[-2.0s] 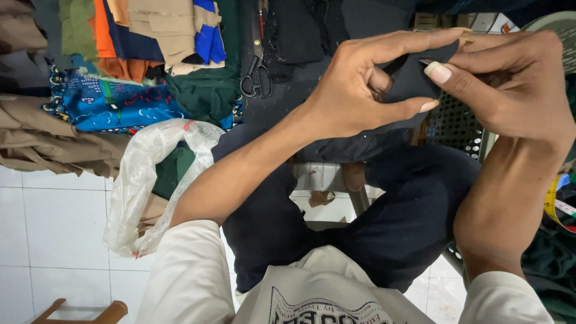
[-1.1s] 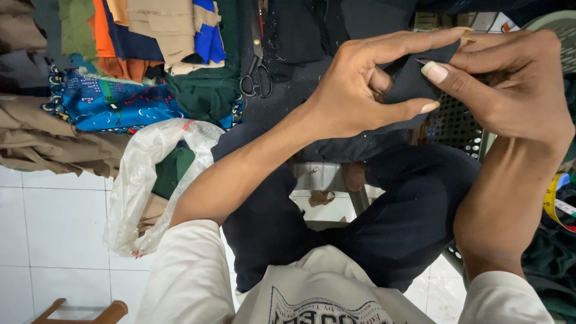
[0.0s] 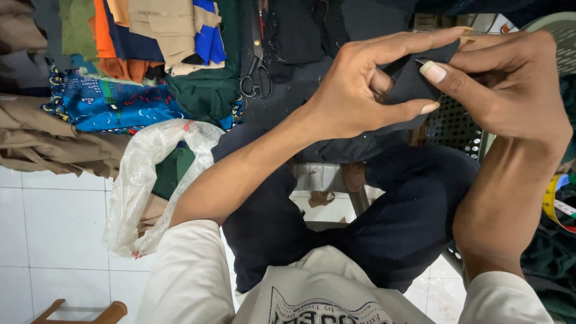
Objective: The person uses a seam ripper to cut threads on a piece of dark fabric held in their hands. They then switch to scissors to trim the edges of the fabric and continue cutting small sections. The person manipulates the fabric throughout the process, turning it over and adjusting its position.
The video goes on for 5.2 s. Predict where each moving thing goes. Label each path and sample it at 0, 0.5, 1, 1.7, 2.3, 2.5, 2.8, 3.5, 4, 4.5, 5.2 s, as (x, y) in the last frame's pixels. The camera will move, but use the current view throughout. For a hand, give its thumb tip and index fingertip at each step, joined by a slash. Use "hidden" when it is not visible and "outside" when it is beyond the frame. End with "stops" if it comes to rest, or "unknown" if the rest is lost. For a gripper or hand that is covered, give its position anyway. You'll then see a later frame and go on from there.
dark fabric garment: (392, 99) (392, 99) (392, 99) (392, 98) (376, 122) (372, 123) (361, 106) (353, 102) (360, 101) (371, 114) (386, 94)
small black thread snips: (424, 62) (423, 63) (423, 62) (426, 64) (490, 36) (490, 32) (520, 22) (463, 34) (459, 24) (557, 7) (565, 3)
left hand: (431, 103)/(450, 36) (432, 103)/(452, 38) (432, 103)/(452, 36) (431, 101)/(452, 33) (427, 99)/(441, 26) (424, 96)/(441, 18) (389, 54)/outside (381, 43)/outside (391, 28)/(395, 7) (401, 101)/(366, 101) (396, 87)/(395, 102)
right hand: (430, 66)/(429, 85) (430, 65)/(445, 97) (428, 66)/(433, 88) (430, 70)/(434, 82) (428, 44)/(442, 36) (431, 37)/(433, 36) (460, 17)/(465, 40) (401, 66)/(406, 56) (403, 35)/(423, 46) outside outside

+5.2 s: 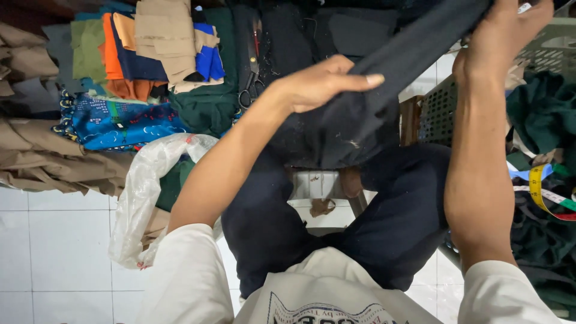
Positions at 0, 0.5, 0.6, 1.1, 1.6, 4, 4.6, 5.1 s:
dark fabric garment: (373, 95) (363, 75) (362, 70) (358, 73) (343, 83) hidden (323, 101) (321, 97)
small black thread snips: (524, 8) hidden hidden hidden hidden hidden (311, 186) (365, 113)
left hand: (378, 83)/(379, 99) (311, 81)/(291, 82) (298, 74)/(284, 73) (270, 76)/(260, 77) (257, 66)/(255, 66) unknown
right hand: outside outside/(556, 19) outside/(555, 29) outside outside unknown

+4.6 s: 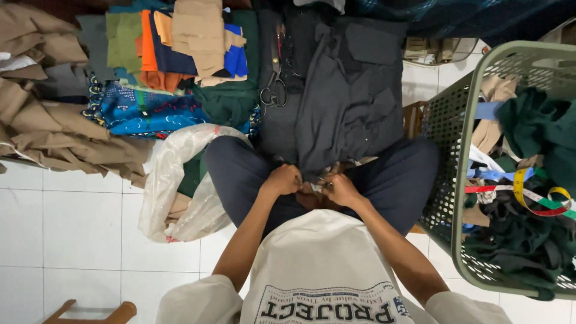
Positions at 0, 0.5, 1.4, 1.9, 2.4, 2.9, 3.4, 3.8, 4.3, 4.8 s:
dark fabric garment: (340, 108) (338, 103) (360, 108) (359, 104) (371, 116) (404, 95) (400, 93) (383, 80) (387, 104) (339, 118)
small black thread snips: (324, 184) (376, 121) (418, 114) (423, 118) (427, 103) (516, 68) (547, 48) (503, 48) (474, 49) (457, 49)
left hand: (298, 186)/(301, 183) (309, 116)/(298, 106) (361, 103)/(352, 103) (380, 107)/(367, 118) (398, 87)/(379, 104) (413, 69)/(380, 88) (376, 104)/(355, 108) (299, 92)/(308, 84) (277, 117)/(283, 115) (267, 107)/(269, 110)
right hand: (322, 189)/(322, 184) (359, 121)/(376, 117) (396, 110)/(401, 106) (403, 111)/(406, 110) (417, 93)/(407, 101) (474, 59)/(483, 64) (514, 29)/(536, 19) outside (575, 79)/outside (437, 35)/(450, 35)

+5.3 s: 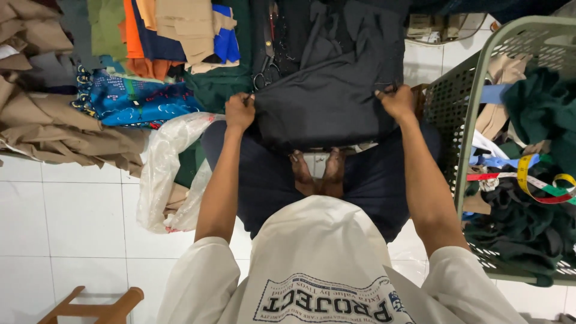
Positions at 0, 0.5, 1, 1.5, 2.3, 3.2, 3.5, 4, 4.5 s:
dark fabric garment: (328, 99) (329, 98) (316, 98) (324, 93) (324, 23) (319, 80) (324, 85) stops
small black thread snips: (394, 88) (397, 76) (363, 28) (413, 27) outside (405, 131) (398, 133) (403, 135) (393, 137)
left hand: (253, 96)/(249, 97) (254, 98)/(250, 98) (252, 99)/(250, 96) (241, 84)/(240, 87) outside (244, 123)/(246, 117) (259, 132)/(254, 124) (345, 125)/(352, 139) (335, 125)/(331, 129)
right hand: (377, 91)/(385, 88) (380, 77)/(387, 77) (354, 50)/(353, 38) (394, 25)/(397, 29) outside (394, 125)/(396, 128) (393, 127)/(388, 132) (396, 125)/(392, 131) (383, 128)/(385, 134)

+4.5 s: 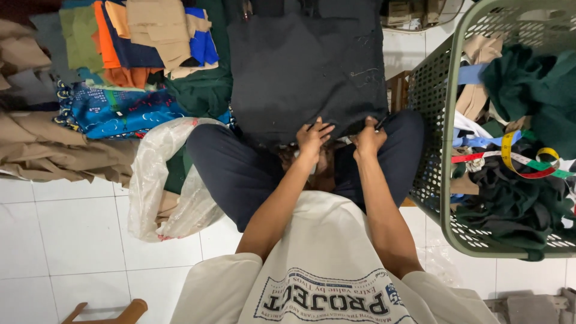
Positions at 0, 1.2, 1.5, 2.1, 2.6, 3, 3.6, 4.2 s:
dark fabric garment: (306, 79) (305, 78) (307, 77) (306, 78) (307, 82) (306, 84) (307, 90) (302, 131)
small black thread snips: (380, 124) (384, 97) (384, 96) (357, 121) (334, 141) (337, 140) (355, 158) (391, 206)
left hand: (321, 117)/(319, 122) (248, 108)/(234, 106) (250, 106)/(237, 105) (263, 124)/(253, 118) (292, 140)/(288, 146) (293, 151)/(288, 158) (302, 166)/(301, 172) (296, 229)/(309, 244)
right hand: (369, 116)/(372, 122) (359, 106)/(379, 97) (357, 106)/(367, 104) (352, 110)/(364, 106) (314, 138)/(320, 143) (315, 136)/(324, 141) (336, 155)/(344, 152) (380, 219)/(368, 218)

